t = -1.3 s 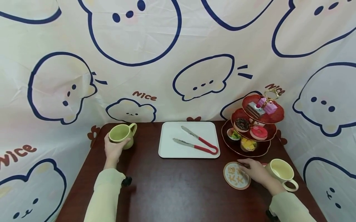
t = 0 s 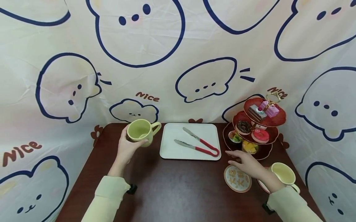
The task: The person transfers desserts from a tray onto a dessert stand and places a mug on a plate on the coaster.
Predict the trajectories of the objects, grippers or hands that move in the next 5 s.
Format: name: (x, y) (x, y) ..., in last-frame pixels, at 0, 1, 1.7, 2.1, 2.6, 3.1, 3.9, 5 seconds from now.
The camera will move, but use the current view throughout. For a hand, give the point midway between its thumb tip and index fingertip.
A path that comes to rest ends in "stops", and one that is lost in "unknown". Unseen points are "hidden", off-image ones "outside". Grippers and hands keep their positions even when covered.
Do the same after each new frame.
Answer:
green ceramic mug: (141, 133) (168, 145) (188, 155) (198, 159) (206, 163) (209, 163) (215, 161) (235, 159)
left hand: (136, 132) (163, 144) (184, 155) (193, 159) (201, 163) (204, 163) (204, 161) (181, 150)
right hand: (223, 157) (218, 157) (216, 158) (215, 162) (216, 168) (218, 169) (224, 164) (246, 165)

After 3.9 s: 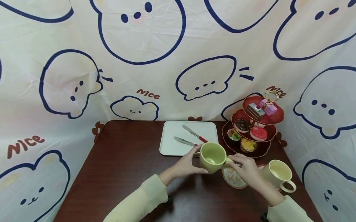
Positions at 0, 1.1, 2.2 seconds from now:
green ceramic mug: (213, 158) (233, 156) (239, 167)
left hand: (202, 157) (180, 146) (158, 141)
right hand: (223, 161) (243, 162) (250, 172)

